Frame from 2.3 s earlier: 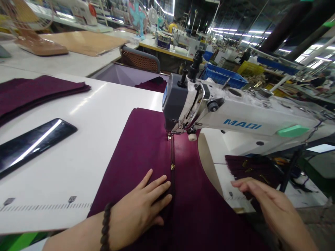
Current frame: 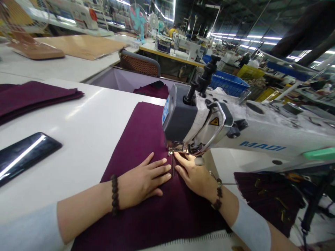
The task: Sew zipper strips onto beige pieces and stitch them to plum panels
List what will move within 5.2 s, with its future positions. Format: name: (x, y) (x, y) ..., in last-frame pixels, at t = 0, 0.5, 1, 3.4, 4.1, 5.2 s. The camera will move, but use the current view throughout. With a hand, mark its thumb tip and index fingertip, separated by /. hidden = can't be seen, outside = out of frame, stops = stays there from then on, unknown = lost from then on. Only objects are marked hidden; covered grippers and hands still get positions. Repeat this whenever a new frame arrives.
plum fabric panel with zipper: (160, 174) (159, 174) (160, 172) (159, 151) (159, 145) (198, 163)
left hand: (164, 191)/(173, 177) (170, 198)/(175, 178) (167, 202)/(175, 179) (170, 174)/(174, 160) (168, 171)/(174, 159) (166, 165)/(169, 167)

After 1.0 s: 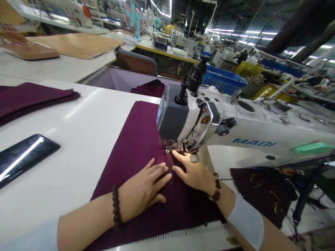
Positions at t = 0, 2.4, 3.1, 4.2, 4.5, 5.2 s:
plum fabric panel with zipper: (157, 169) (156, 149) (156, 144) (194, 161) stops
left hand: (165, 199)/(172, 176) (167, 171)/(171, 158) (165, 169)/(171, 157) (163, 163)/(166, 165) (166, 158)/(168, 162) (166, 162)/(166, 163)

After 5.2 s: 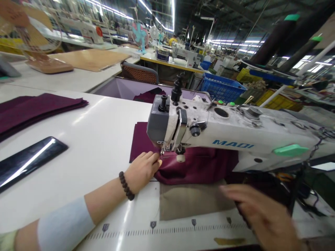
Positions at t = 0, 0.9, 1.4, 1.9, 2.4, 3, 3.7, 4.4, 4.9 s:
plum fabric panel with zipper: (186, 162) (195, 159) (195, 158) (193, 158) (191, 164) (182, 168) stops
beige fabric piece: (195, 199) (188, 204) (186, 201) hidden hidden hidden hidden hidden hidden
left hand: (160, 163)/(160, 165) (162, 160)/(165, 156) (160, 160)/(164, 162) (162, 155)/(164, 161) (165, 158)/(162, 161) (160, 174)/(161, 166) (160, 177)/(164, 160) stops

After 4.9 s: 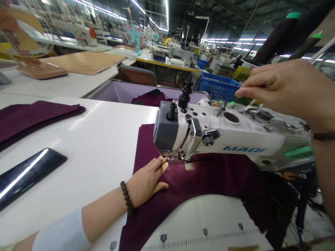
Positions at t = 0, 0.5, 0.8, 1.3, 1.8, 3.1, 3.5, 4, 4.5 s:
plum fabric panel with zipper: (188, 176) (187, 176) (186, 175) (185, 174) (184, 174) (183, 173) (182, 172) (182, 172) (196, 207)
left hand: (166, 184)/(169, 164) (167, 183)/(169, 164) (167, 183)/(169, 164) (167, 184)/(170, 163) (167, 184)/(169, 164) (165, 187)/(168, 167) (166, 181)/(169, 163) (167, 179)/(169, 162) (165, 177)/(165, 171)

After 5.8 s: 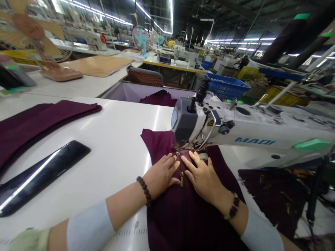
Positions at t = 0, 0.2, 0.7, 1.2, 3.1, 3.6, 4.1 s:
plum fabric panel with zipper: (188, 195) (190, 195) (189, 193) (191, 201) (213, 197) (213, 202) (212, 197)
left hand: (180, 184)/(179, 163) (179, 184)/(180, 164) (179, 182)/(180, 164) (174, 193)/(176, 181) outside outside outside
right hand: (188, 170)/(182, 157) (188, 170)/(181, 158) (187, 169)/(182, 157) (192, 174)/(181, 176) outside/(223, 243) unknown

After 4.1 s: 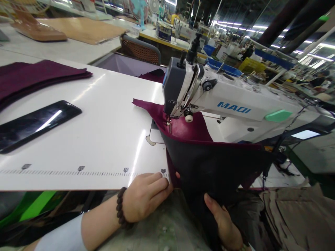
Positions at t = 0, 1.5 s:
plum fabric panel with zipper: (191, 153) (183, 150)
right hand: (203, 193)/(196, 190) (197, 187)/(188, 175)

